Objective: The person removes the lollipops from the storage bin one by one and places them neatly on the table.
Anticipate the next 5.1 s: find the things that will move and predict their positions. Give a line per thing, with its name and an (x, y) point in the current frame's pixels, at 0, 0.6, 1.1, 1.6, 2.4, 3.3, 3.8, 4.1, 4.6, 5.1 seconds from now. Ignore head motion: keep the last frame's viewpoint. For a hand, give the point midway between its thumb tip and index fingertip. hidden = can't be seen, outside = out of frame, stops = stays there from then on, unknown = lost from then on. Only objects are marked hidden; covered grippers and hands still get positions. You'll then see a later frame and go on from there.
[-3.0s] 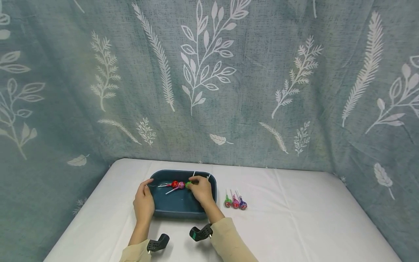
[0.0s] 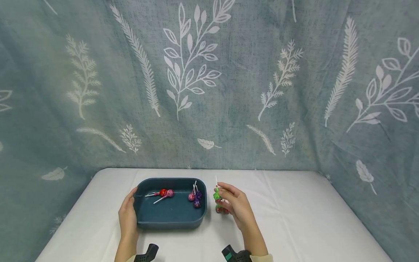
green wrapped lollipop: (217, 195) (238, 198) (242, 206) stops
right hand: (223, 185) (242, 189) (246, 196) (245, 198) (245, 199) (247, 194) (243, 191) (232, 189) (199, 183) (179, 182)

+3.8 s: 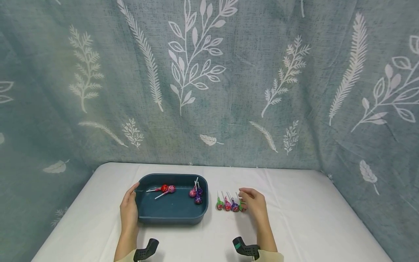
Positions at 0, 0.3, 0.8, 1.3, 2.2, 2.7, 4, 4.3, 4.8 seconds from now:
pink wrapped lollipop: (171, 189) (171, 189) (171, 189) (171, 189) (171, 192) (171, 191) (178, 194) (186, 194) (196, 192)
right hand: (245, 188) (234, 186) (201, 180) (181, 178) (178, 186) (177, 188) (184, 190) (192, 189) (204, 189)

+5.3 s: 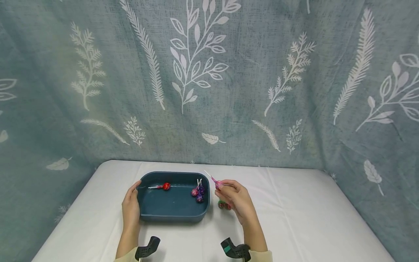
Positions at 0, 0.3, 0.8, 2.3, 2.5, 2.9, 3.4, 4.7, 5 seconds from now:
pink wrapped lollipop: (219, 186) (229, 183) (246, 185) (253, 204) stops
right hand: (225, 183) (235, 181) (250, 183) (257, 201) (256, 201) (256, 201) (257, 199) (246, 187) (229, 186)

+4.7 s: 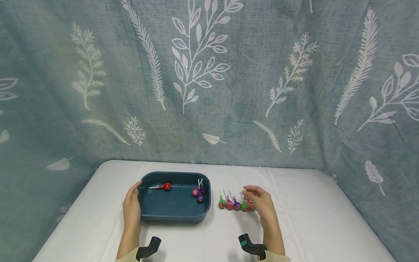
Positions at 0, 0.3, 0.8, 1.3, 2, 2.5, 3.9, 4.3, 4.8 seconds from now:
right hand: (247, 187) (231, 186) (202, 182) (189, 176) (178, 176) (175, 179) (174, 189) stops

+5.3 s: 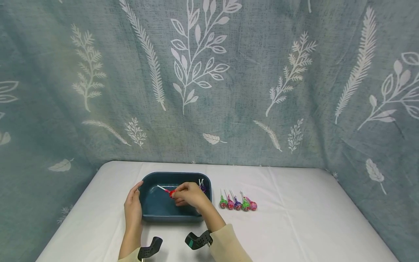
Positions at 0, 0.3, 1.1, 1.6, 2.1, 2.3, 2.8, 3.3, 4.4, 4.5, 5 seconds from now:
red wrapped lollipop: (172, 194) (179, 195) (204, 193) (217, 190) (236, 188) (243, 189) (256, 191) (262, 199) (260, 204) stops
right hand: (179, 191) (186, 191) (210, 189) (222, 187) (240, 186) (248, 187) (260, 189) (266, 197) (265, 201) (265, 201) (267, 194)

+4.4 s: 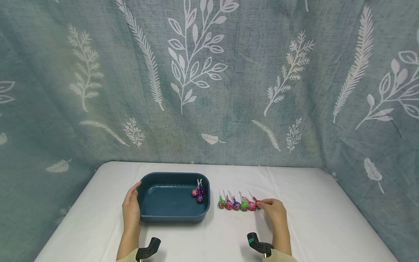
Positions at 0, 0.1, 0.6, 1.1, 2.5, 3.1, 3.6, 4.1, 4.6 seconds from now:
right hand: (263, 201) (264, 200) (266, 194) (267, 194) (238, 183) (212, 182) (201, 180) (198, 179) (194, 179)

